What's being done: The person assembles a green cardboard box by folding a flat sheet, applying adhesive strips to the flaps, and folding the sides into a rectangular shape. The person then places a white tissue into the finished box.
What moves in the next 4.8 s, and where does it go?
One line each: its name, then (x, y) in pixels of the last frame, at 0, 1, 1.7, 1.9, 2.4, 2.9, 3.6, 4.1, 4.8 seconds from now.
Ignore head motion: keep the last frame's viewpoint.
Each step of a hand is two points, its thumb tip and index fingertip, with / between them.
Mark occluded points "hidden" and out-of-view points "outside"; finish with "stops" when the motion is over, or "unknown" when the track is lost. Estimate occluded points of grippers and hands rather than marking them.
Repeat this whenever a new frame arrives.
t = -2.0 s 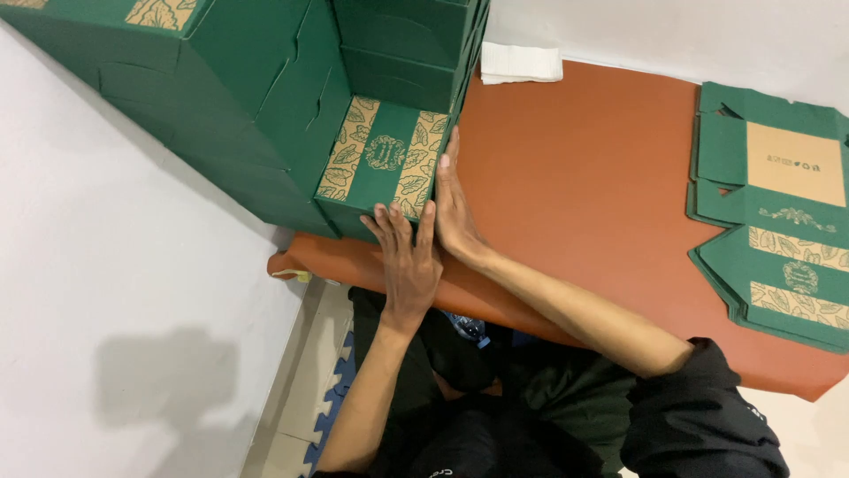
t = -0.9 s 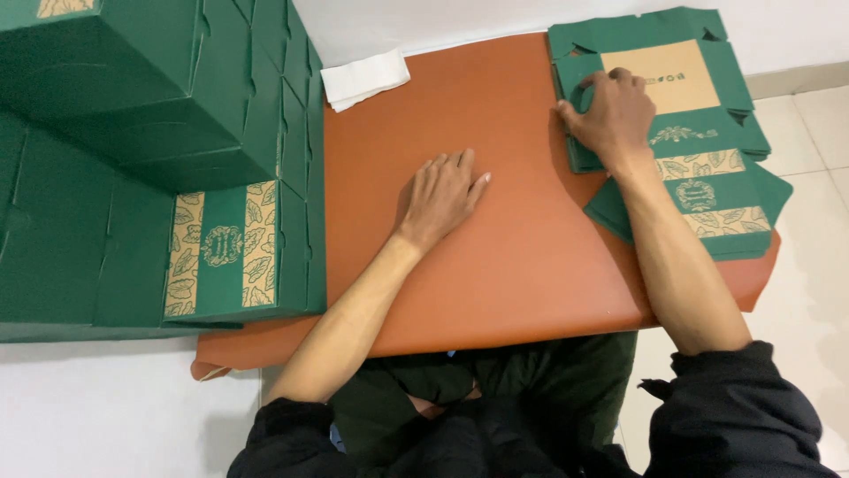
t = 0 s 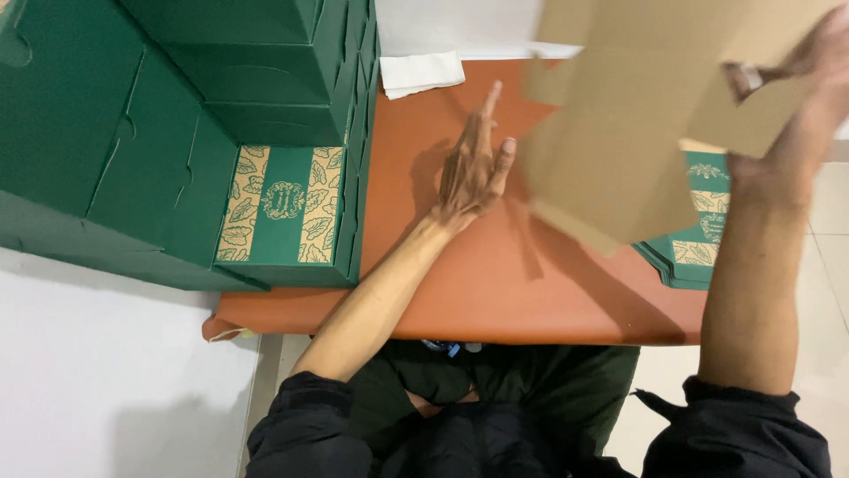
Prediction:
green and tan cardboard box blank: (650, 93) (540, 215) (512, 206) (509, 202) (510, 195) (510, 197) (511, 197) (512, 196) (523, 192)
left hand: (509, 143)/(496, 88) (482, 150)/(462, 137) (514, 189)/(508, 152) (512, 188)/(510, 152) (515, 180)/(511, 151) (516, 180)/(512, 151) (515, 179)/(513, 151) (500, 174)/(496, 167) (525, 278)/(494, 229)
right hand: (835, 6)/(789, 10) (614, 162)/(619, 159) (594, 218)/(603, 187) (597, 276)/(608, 242) (572, 287)/(597, 257) (557, 276)/(544, 267) (546, 288)/(566, 271) stops

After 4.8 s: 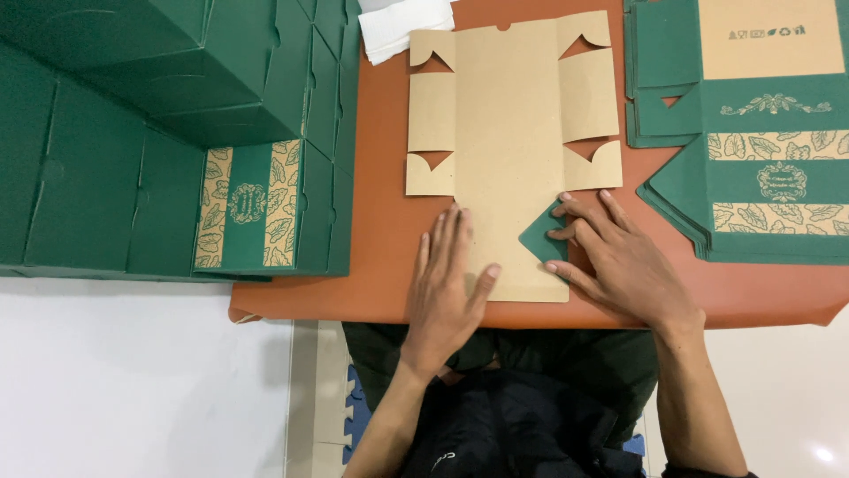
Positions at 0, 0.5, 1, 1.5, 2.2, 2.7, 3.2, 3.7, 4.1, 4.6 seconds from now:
left hand: (501, 265)/(468, 209) (497, 249)/(494, 211) (466, 242)/(474, 195) (490, 307)/(479, 250) (491, 270)/(477, 251) (480, 274)/(480, 249) (472, 260)/(479, 254) (467, 257)/(473, 241) (437, 197)/(403, 153) (497, 218)/(483, 186)
right hand: (546, 267)/(562, 242) (541, 266)/(556, 241) (533, 267)/(534, 212) (544, 289)/(541, 262) (522, 268)/(544, 259) (531, 271)/(533, 259) (564, 218)/(593, 165) (544, 182)/(534, 176) (551, 177)/(543, 174) (535, 187)/(539, 178)

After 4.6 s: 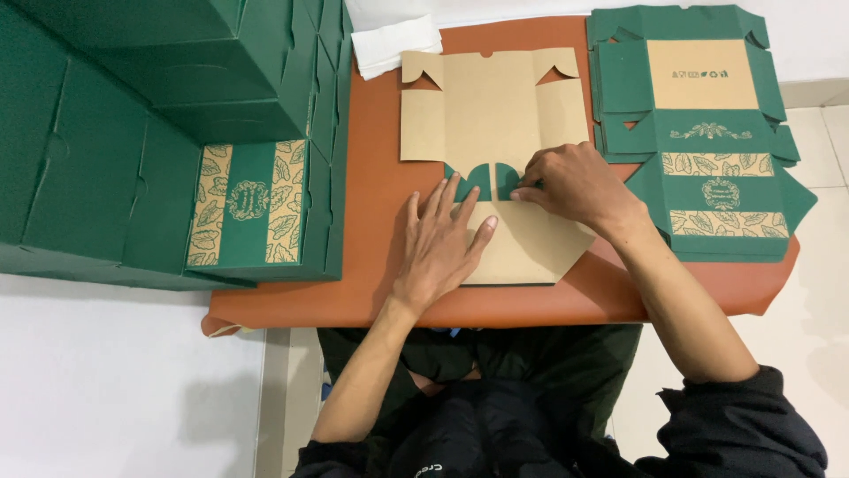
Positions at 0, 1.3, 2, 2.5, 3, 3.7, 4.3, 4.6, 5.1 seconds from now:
green and tan cardboard box blank: (495, 167) (491, 169) (499, 232) (501, 160) (491, 172) (488, 151) stops
left hand: (496, 221)/(478, 194) (474, 317)/(478, 258) (472, 365)/(459, 296) (435, 166)/(410, 115) (460, 176)/(434, 150) (485, 150)/(463, 115) (483, 151)/(465, 110) (484, 147)/(461, 110) (460, 165)/(437, 98)
right hand: (524, 196)/(526, 189) (534, 284)/(529, 210) (624, 286)/(596, 299) (567, 125)/(577, 85) (520, 142)/(529, 117) (487, 147)/(523, 102) (487, 140)/(516, 96) (496, 148)/(515, 100) (519, 166)/(528, 95)

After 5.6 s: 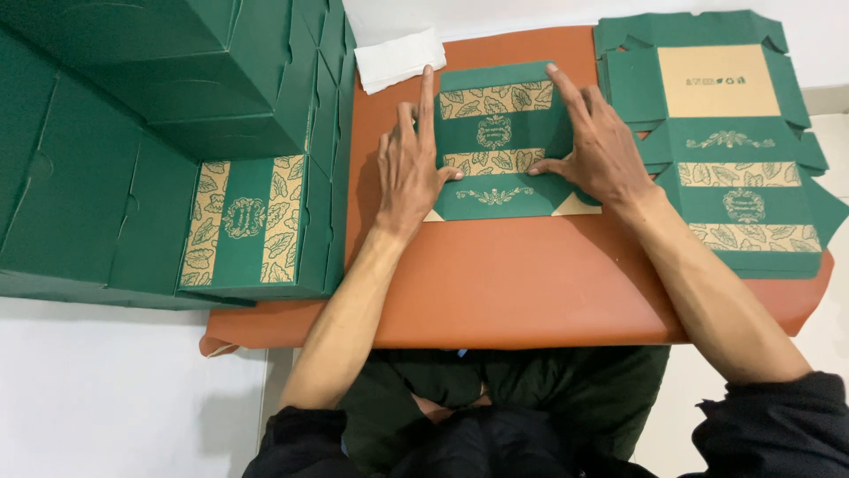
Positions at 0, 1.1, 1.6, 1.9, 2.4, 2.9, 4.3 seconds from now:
green and tan cardboard box blank: (496, 149) (503, 160) (503, 166) (502, 166) (500, 166) (493, 177) (491, 183)
left hand: (465, 174)/(427, 74) (458, 179)/(433, 85) (447, 180)/(438, 141) (442, 177)/(443, 166) (431, 185)/(437, 195) (411, 211)/(462, 197) (492, 179)/(497, 178)
right hand: (532, 175)/(556, 66) (549, 168)/(553, 136) (565, 171)/(560, 139) (565, 172)/(558, 143) (553, 186)/(541, 166) (578, 197)/(526, 189) (511, 173)/(512, 167)

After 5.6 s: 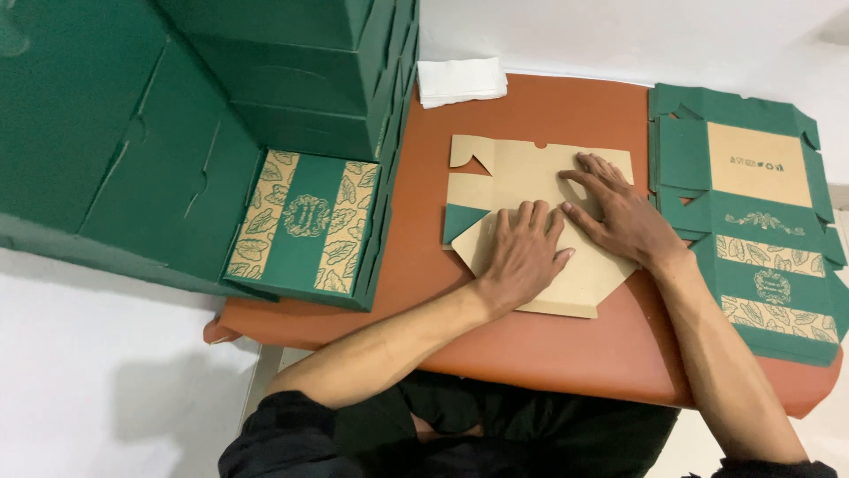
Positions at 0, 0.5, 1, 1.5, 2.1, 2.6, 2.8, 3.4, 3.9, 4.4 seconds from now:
green and tan cardboard box blank: (541, 223) (539, 225) (539, 226) (524, 227) (528, 258) (544, 272) (544, 271) (538, 268) (535, 249) (535, 236)
left hand: (572, 250)/(558, 215) (570, 250)/(557, 218) (584, 263)/(558, 220) (568, 270)/(531, 203) (520, 310)/(571, 252) (507, 295)/(583, 273) (508, 293)/(583, 271) (505, 263)/(572, 247) (518, 214)/(548, 202) (510, 209)/(541, 196)
right hand: (561, 207)/(560, 176) (567, 200)/(567, 168) (564, 203)/(573, 171) (569, 209)/(561, 182) (571, 220)/(552, 187) (578, 224)/(551, 190) (576, 224)/(551, 196) (570, 215)/(550, 193) (561, 211)/(552, 196) (562, 217)/(553, 207)

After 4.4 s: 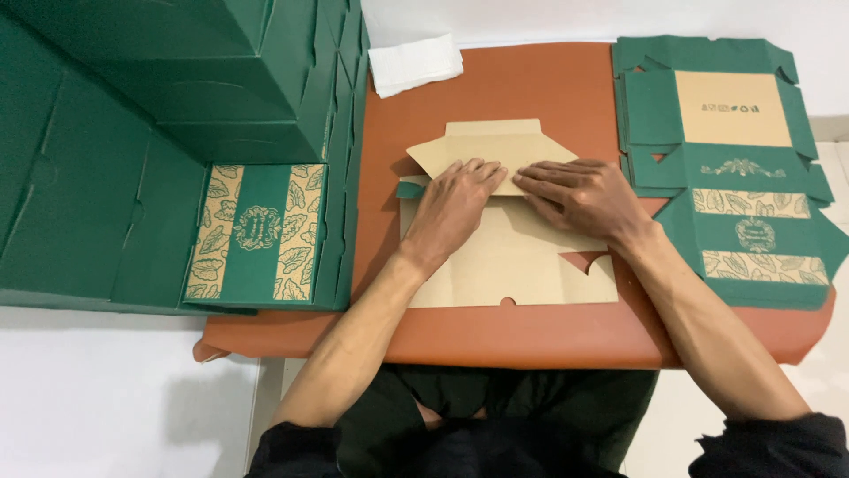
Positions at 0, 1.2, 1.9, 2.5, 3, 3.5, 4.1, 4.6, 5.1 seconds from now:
left hand: (478, 192)/(506, 174) (503, 192)/(515, 166) (499, 183)/(512, 166) stops
right hand: (527, 193)/(517, 185) (539, 189)/(534, 165) (541, 180)/(538, 165) (544, 180)/(540, 167) stops

